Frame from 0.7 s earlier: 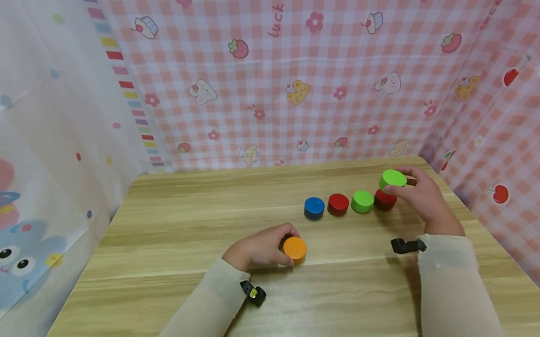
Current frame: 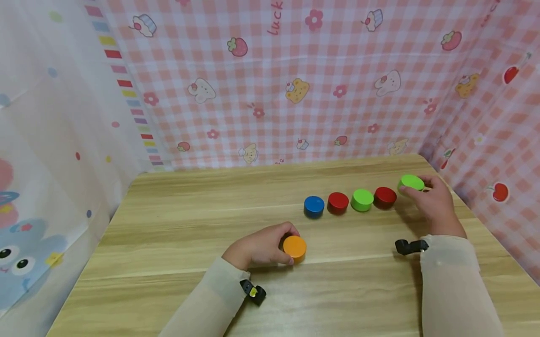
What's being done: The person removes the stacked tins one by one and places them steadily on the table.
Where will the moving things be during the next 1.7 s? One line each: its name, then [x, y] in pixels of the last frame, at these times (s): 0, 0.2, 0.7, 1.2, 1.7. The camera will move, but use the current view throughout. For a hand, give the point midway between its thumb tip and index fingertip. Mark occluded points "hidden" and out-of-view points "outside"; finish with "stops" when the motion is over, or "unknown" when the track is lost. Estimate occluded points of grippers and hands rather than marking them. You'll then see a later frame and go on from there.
round green tin: [412, 185] [413, 188] [411, 196] stops
round orange tin: [294, 249] [294, 248] [293, 245] [287, 217] [289, 205]
left hand: [294, 248] [294, 248] [294, 244] [288, 216] [289, 204]
right hand: [400, 181] [402, 184] [402, 191] stops

